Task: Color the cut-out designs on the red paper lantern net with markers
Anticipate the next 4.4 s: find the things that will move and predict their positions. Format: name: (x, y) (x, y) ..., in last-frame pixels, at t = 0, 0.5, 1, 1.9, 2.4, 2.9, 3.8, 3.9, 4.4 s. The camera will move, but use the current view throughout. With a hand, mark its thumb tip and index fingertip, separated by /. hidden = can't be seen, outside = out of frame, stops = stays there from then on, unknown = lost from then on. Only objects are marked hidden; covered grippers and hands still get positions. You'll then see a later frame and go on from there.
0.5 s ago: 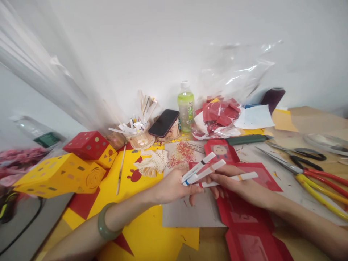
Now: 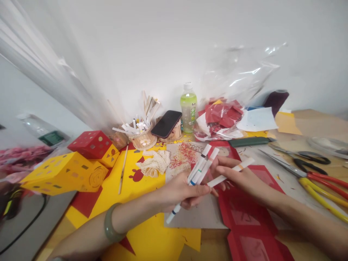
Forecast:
bunch of white markers: (197, 174) (199, 181) (179, 159) (181, 160) (172, 151) (169, 149) (192, 160) (194, 161) (183, 157)
white marker with orange band: (229, 173) (223, 183) (182, 146) (186, 143) (173, 136) (167, 135) (200, 149) (201, 150) (188, 145)
white marker with black band: hidden (204, 171) (225, 150) (193, 183) (204, 195) (226, 164) (240, 169) (241, 169) (299, 149)
white marker with green band: (198, 173) (201, 179) (178, 156) (179, 158) (168, 147) (164, 147) (187, 162) (188, 163) (183, 154)
left hand: (212, 188)/(214, 196) (213, 200)/(211, 203) (193, 161)/(186, 170) (198, 165)/(192, 169) (186, 152)/(183, 156) (186, 154)/(181, 158) (205, 178)/(192, 193) (207, 181)/(196, 196) (197, 164)/(194, 176)
right hand: (216, 166)/(214, 176) (207, 159)/(209, 167) (245, 127)/(244, 136) (201, 152)/(196, 150) (181, 163)/(186, 153) (195, 168)/(194, 162) (208, 168)/(209, 180) (209, 168)/(210, 179) (257, 142)/(259, 149)

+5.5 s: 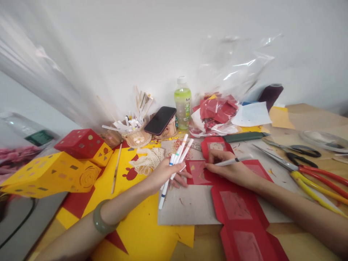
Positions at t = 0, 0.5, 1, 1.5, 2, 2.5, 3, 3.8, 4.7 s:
white marker with black band: (229, 162) (233, 160) (231, 161) (230, 161) (230, 160) (231, 159) (231, 159) (234, 156) (226, 160)

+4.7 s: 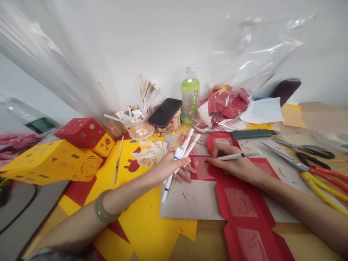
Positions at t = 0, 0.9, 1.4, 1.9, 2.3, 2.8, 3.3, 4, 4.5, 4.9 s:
white marker with black band: (235, 157) (234, 156) (235, 156) (235, 155) (241, 153) (234, 158) (235, 158) (238, 154) (243, 152) (252, 147)
right hand: (210, 159)/(218, 162) (210, 160)/(219, 162) (211, 157)/(219, 160) (211, 158)/(220, 160) (212, 155)/(223, 159) (209, 162)/(217, 165) (210, 162)/(218, 165) (212, 155)/(221, 159) (213, 152)/(222, 156) (219, 145)/(227, 150)

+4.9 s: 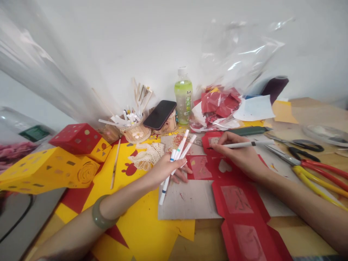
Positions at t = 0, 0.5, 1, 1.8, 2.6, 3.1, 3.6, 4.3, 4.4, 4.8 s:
red paper lantern net: (229, 179) (229, 179) (229, 179) (229, 179) hidden hidden (327, 140) (272, 139) (263, 144) (256, 147)
bunch of white markers: (176, 158) (183, 156) (183, 156) (176, 151) (171, 150) (173, 151) (174, 150) (172, 151) stops
white marker with orange band: (182, 145) (190, 148) (190, 148) (181, 139) (174, 140) stops
white marker with black band: (244, 144) (231, 160) (224, 165) (206, 143) (193, 137) (195, 138) (195, 139) (183, 153) stops
white marker with green band: (178, 152) (183, 153) (183, 154) (174, 146) stops
left hand: (188, 160)/(189, 167) (193, 167)/(189, 172) (193, 171)/(188, 168) (191, 156)/(189, 167) (184, 151)/(181, 159) (184, 153)/(182, 161) (186, 152)/(183, 159) (184, 152)/(183, 154) stops
right hand: (213, 144)/(221, 149) (210, 157)/(221, 163) (205, 167)/(211, 169) (218, 154)/(208, 149) unknown

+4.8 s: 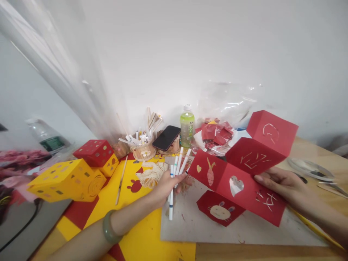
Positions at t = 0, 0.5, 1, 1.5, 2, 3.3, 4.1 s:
red paper lantern net: (244, 174) (244, 173) (253, 164) (260, 153) (216, 178) stops
bunch of white markers: (175, 172) (175, 171) (175, 172) (174, 169) (162, 164) (194, 204) (204, 235)
white marker with orange band: (179, 163) (179, 163) (180, 163) (176, 160) (159, 156) (203, 191) (217, 232)
white marker with black band: (185, 175) (185, 174) (193, 167) (192, 157) (174, 147) (209, 206) (211, 249)
white marker with green band: (175, 167) (175, 166) (176, 167) (172, 165) (158, 167) (194, 197) (200, 230)
left hand: (186, 173)/(185, 176) (187, 173)/(187, 175) (187, 174)/(188, 177) (183, 170)/(183, 177) (172, 169)/(175, 182) (204, 211)/(214, 213) (206, 256)/outside
right hand: (253, 174)/(250, 175) (254, 173)/(256, 180) (264, 167)/(255, 162) (292, 181)/(276, 167) (207, 199)/(211, 199) (206, 195)/(213, 213) (209, 253)/(203, 234)

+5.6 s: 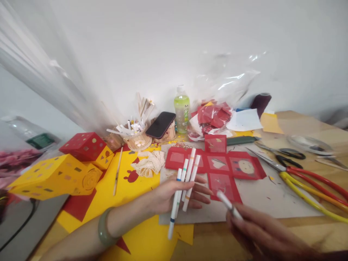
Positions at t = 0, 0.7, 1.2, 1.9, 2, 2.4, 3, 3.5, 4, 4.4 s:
bunch of white markers: (184, 185) (179, 174) (181, 186) (182, 167) (188, 172) (193, 179) (213, 230) stops
white marker with orange band: (189, 173) (181, 157) hidden hidden hidden hidden hidden hidden hidden hidden
white marker with black band: (231, 207) (187, 170) (185, 192) (195, 171) (196, 169) (204, 181) (225, 227) (222, 226) stops
white marker with green band: (183, 176) (177, 167) (180, 188) (216, 164) (230, 173) (257, 190) (287, 170) (309, 232) (253, 178) (252, 186)
left hand: (194, 184)/(205, 183) (190, 170)/(190, 170) (199, 180)/(193, 178) (193, 176)/(190, 177) (195, 181)/(192, 185) (208, 200)/(201, 209) (203, 208)/(212, 208) (206, 208)/(209, 209) stops
right hand: (227, 218)/(219, 220) (193, 158)/(193, 151) (180, 164)/(184, 164) (216, 154)/(225, 162) (206, 163)/(215, 176) (219, 186)/(215, 208) (255, 160)/(265, 173) (271, 219)/(267, 230) (225, 175)/(233, 179) (226, 179)/(235, 186)

